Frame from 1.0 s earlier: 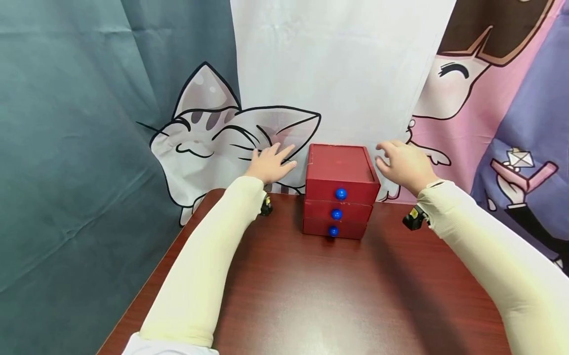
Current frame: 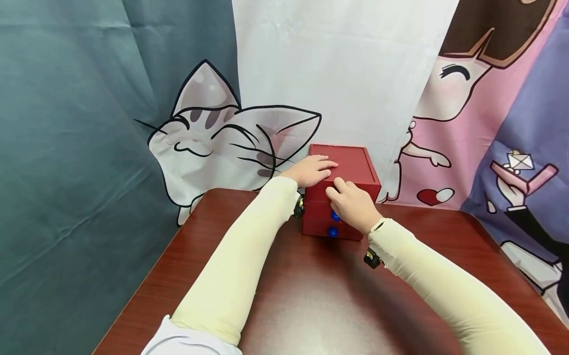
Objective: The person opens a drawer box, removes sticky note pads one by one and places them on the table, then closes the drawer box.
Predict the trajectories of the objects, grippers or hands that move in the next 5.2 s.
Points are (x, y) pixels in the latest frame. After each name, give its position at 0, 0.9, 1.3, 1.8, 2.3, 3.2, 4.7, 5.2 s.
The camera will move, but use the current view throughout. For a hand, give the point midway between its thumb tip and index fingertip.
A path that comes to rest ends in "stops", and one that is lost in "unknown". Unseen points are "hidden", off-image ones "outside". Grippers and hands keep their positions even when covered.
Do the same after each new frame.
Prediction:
top red drawer with blue knob: (341, 194) (342, 199) (343, 202) (343, 207) (346, 213) (348, 221) stops
right hand: (332, 197) (332, 203) (333, 208) (334, 216) (335, 223) (336, 235) (326, 210) (321, 209)

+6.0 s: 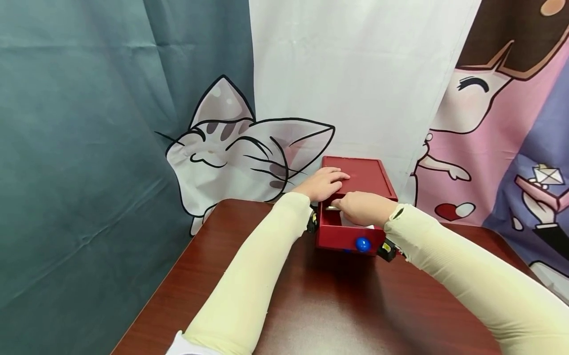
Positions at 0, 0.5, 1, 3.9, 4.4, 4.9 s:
pale green sticky note pad: (334, 208) (350, 200) (370, 186) hidden hidden (405, 250)
right hand: (340, 213) (356, 201) (381, 181) unknown

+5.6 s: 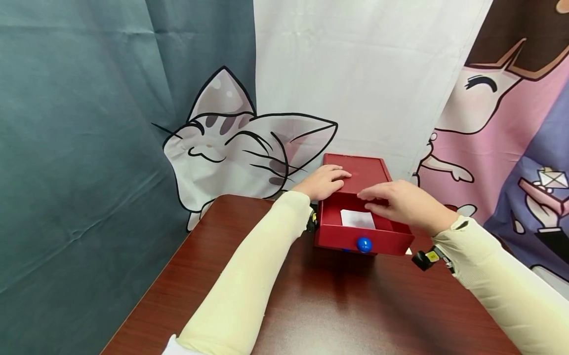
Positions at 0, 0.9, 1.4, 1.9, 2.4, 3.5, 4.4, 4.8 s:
lavender-white sticky note pad: (357, 219) (354, 219) (351, 210) (353, 209) (360, 205) (442, 211) (436, 255) (436, 261)
right hand: (365, 203) (354, 223) (350, 214) (353, 212) (363, 207) (444, 214) (440, 256) (431, 266)

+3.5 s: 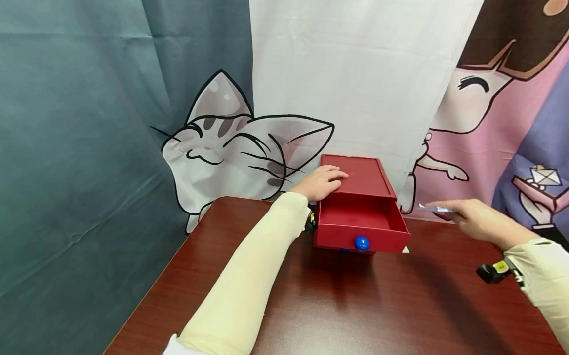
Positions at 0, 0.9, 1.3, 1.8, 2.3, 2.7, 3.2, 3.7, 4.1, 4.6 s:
lavender-white sticky note pad: (437, 209) (433, 253) (433, 259) (431, 250) (429, 245) (426, 243) (430, 244) (438, 247) stops
right hand: (440, 212) (436, 254) (428, 264) (425, 255) (424, 248) (422, 246) (438, 236) (440, 214) (401, 231) (351, 250)

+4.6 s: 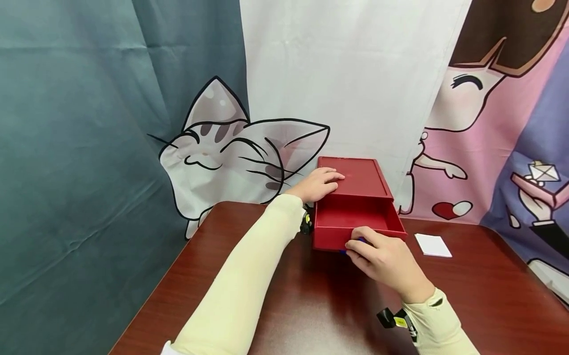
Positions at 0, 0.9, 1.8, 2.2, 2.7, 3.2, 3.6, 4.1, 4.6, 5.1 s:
top red drawer with blue knob: (358, 235) (357, 226) (354, 212) (353, 208) stops
left hand: (340, 181) (342, 178) (344, 176) (350, 180) (357, 185) (362, 187) stops
right hand: (347, 250) (347, 242) (345, 228) (344, 226) (343, 227) (349, 226) (360, 220) (340, 230) (344, 237) (345, 246)

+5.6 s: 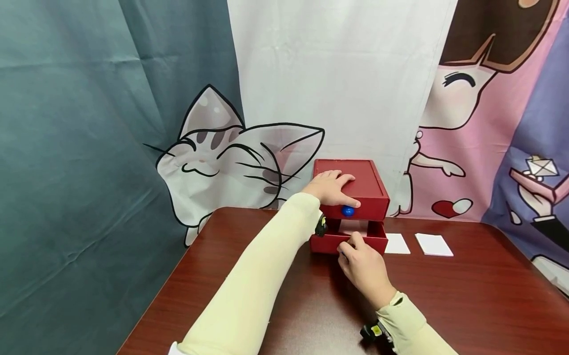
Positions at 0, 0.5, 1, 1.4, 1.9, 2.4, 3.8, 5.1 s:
middle red drawer with blue knob: (349, 243) (350, 249) (351, 255) stops
pink sticky note pad: (353, 227) (353, 227) (353, 227) (353, 227) (354, 238) (351, 238) (356, 227) (402, 260)
right hand: (343, 254) (345, 263) (343, 269) (344, 269) (357, 240) (355, 246) (362, 230) (409, 264)

